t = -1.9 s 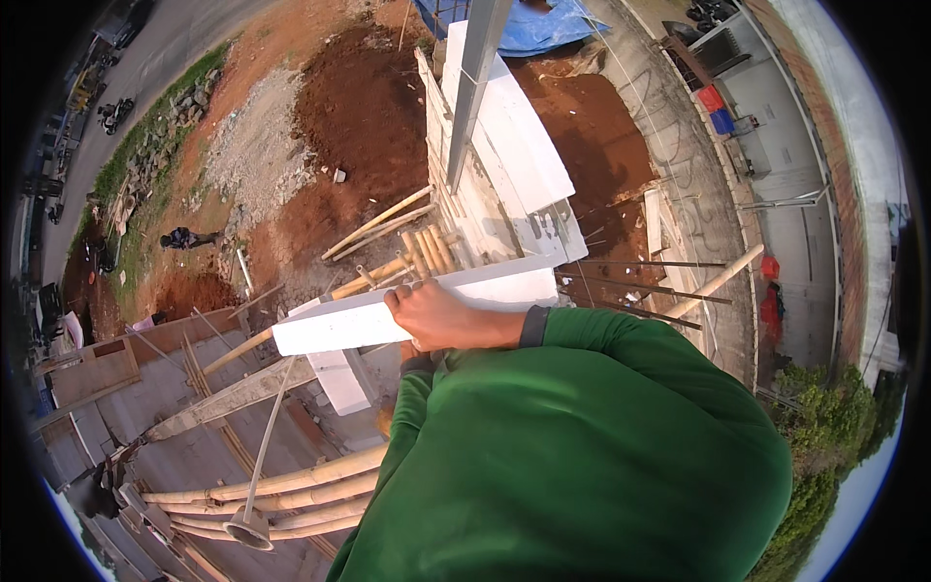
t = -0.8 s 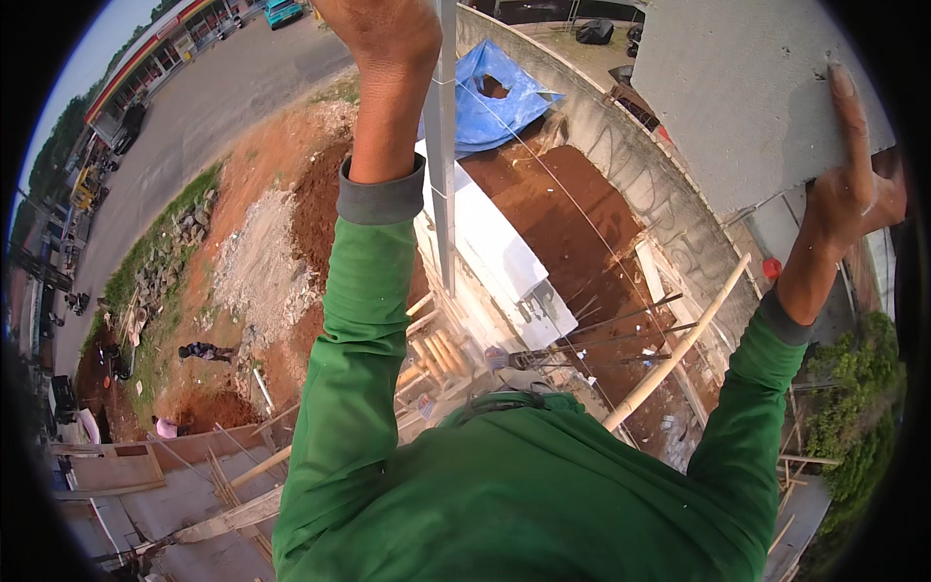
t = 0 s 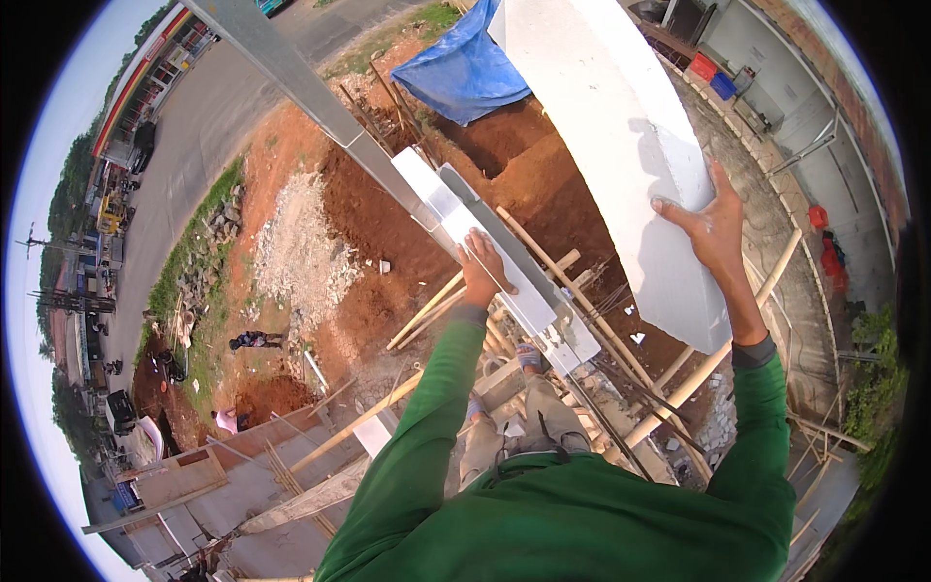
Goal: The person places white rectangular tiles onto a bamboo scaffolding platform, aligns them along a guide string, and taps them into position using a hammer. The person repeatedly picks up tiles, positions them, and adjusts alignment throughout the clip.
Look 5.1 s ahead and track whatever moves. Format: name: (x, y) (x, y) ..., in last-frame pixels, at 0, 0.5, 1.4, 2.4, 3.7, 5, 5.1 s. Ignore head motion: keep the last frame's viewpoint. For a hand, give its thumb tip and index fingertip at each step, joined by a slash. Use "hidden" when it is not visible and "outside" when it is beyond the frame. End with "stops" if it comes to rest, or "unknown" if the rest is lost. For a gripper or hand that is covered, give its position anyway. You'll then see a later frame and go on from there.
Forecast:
long white block: (628, 160) (534, 208) (488, 209) (498, 230) (499, 231) (506, 226) (508, 225)
left hand: (513, 295)/(480, 234) (513, 298)/(478, 238) (514, 300)/(479, 239) (518, 246)/(501, 218) unknown
right hand: (661, 204)/(694, 156) (543, 220)/(567, 186) (500, 237)/(515, 205) (623, 310)/(611, 312) (621, 241)/(608, 254) (446, 174)/(467, 169) (458, 175)/(477, 164)

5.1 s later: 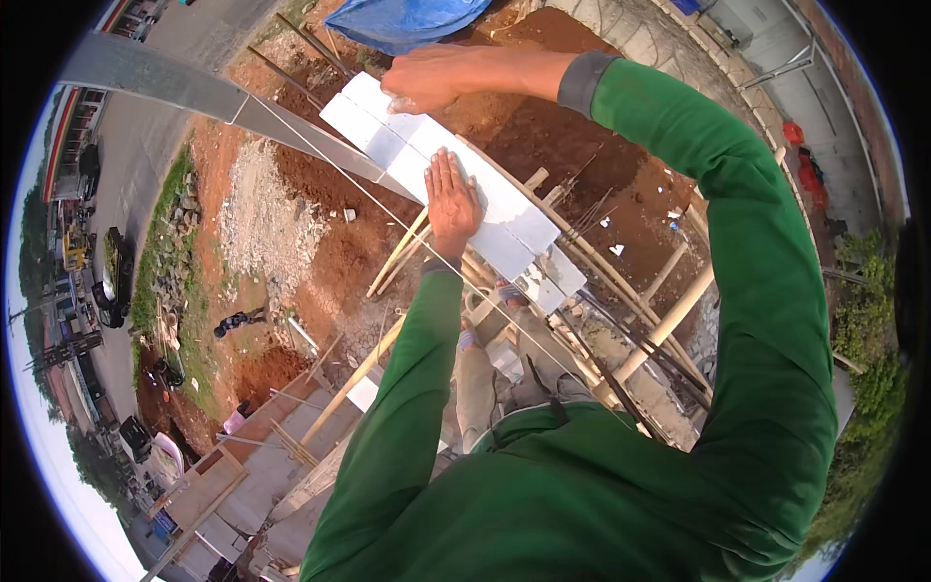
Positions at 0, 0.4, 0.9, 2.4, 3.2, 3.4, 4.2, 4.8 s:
orange-handled claw hammer: hidden hidden (539, 533) (551, 489) (542, 299) (522, 305) (528, 282) (502, 268)
left hand: (470, 181)/(449, 154) (467, 169)/(453, 142) (497, 212)/(510, 166) (494, 244)/(490, 207) (478, 181)/(459, 147) stops
right hand: (392, 111)/(414, 94) (844, 359)/(851, 324) outside (537, 477)/(540, 483) (550, 288)/(553, 293) (537, 291)/(542, 298) (548, 291)/(539, 302) (504, 282)/(506, 288)

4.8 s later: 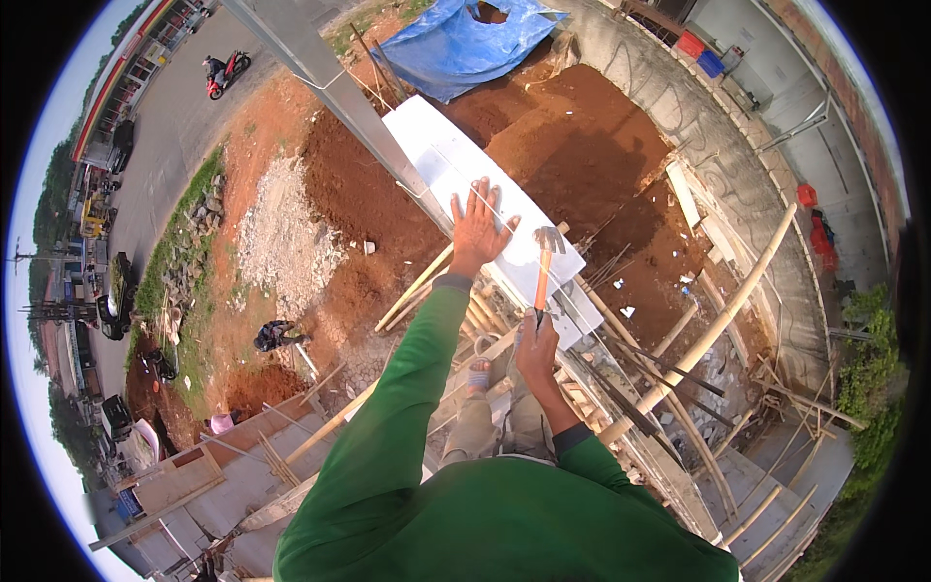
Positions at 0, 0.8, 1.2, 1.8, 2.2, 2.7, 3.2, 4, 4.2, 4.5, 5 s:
orange-handled claw hammer: (543, 276) (425, 149) (436, 147) (549, 256) (398, 106) (474, 188) (565, 454) (501, 554) (498, 557) (503, 559) hidden
left hand: (516, 219)/(493, 186) (516, 221)/(490, 182) (505, 223)/(482, 184) (507, 218)/(487, 179) (485, 217)/(481, 178) (481, 217)/(480, 177) (532, 240)/(532, 198) (540, 273)/(527, 236) (521, 379)/(539, 363) (424, 382)/(422, 373) (418, 386)/(417, 380)
right hand: (529, 312)/(529, 320) (439, 182)/(444, 176) (449, 197)/(473, 179) (529, 288)/(536, 291) (417, 144)/(424, 133) (476, 241)/(486, 235) (561, 477)/(571, 473) (487, 538)/(474, 543) (492, 541)/(478, 543) (492, 539)/(484, 546) (571, 514)/(579, 520)

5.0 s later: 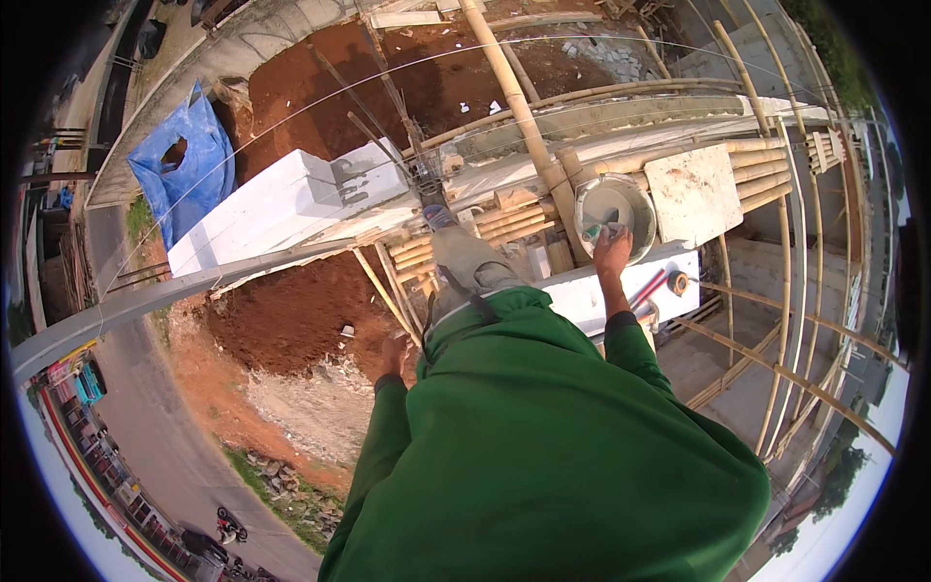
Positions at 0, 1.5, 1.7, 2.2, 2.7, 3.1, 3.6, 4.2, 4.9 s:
green-handled trowel: (601, 227) (620, 231) (621, 230) (623, 225) (621, 223) (625, 210) (621, 213) hidden hidden
left hand: (409, 334)/(409, 332) (381, 324)/(377, 321) (390, 316)/(389, 316) (422, 332)/(414, 334) (423, 317)/(418, 328) (426, 329)/(420, 329) (435, 317)/(432, 323) (433, 327)/(434, 332) (479, 330)/(484, 328)
right hand: (598, 230)/(613, 224) (613, 247)/(620, 252) (618, 242)/(624, 249) (623, 234)/(628, 240) (619, 230)/(628, 233) (626, 210)/(632, 213) (619, 217)/(624, 220) (616, 198)/(629, 195) (407, 224)/(413, 217)

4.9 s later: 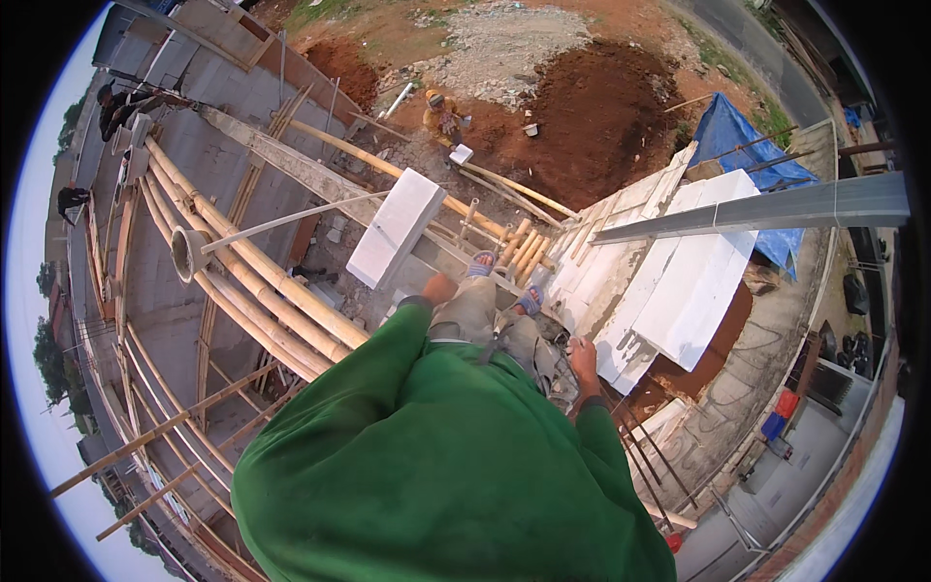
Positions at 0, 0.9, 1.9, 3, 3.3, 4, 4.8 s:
small white block: (461, 153) hidden (521, 143) (286, 320) stops
left hand: (453, 288)/(448, 289) (399, 243)/(394, 248) (486, 143)/(483, 144) (304, 328)/(311, 332) (396, 209)/(402, 211) (409, 194)/(411, 202) (407, 158)/(413, 172)
right hand: (572, 340)/(570, 345) (490, 210)/(495, 215) (559, 142)/(544, 146) (551, 238)/(558, 245) (488, 214)/(495, 230) (483, 177)/(487, 193) (529, 154)/(525, 173)

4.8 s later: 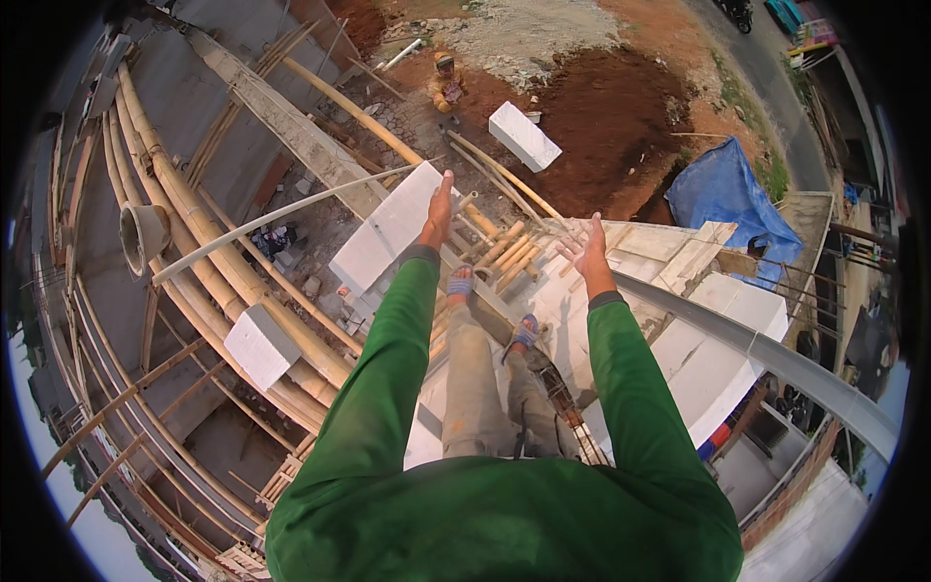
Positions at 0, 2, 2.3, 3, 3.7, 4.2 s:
left hand: (451, 173)/(446, 184) (414, 376)/(420, 367) (360, 475)/(367, 469) (399, 379)/(389, 371) (431, 241)/(423, 243) (541, 279)/(534, 272)
right hand: (597, 212)/(578, 223) (605, 343)/(604, 336) (590, 291)/(589, 285) (605, 376)/(602, 374) (549, 378)/(546, 375) (541, 396)/(537, 392)

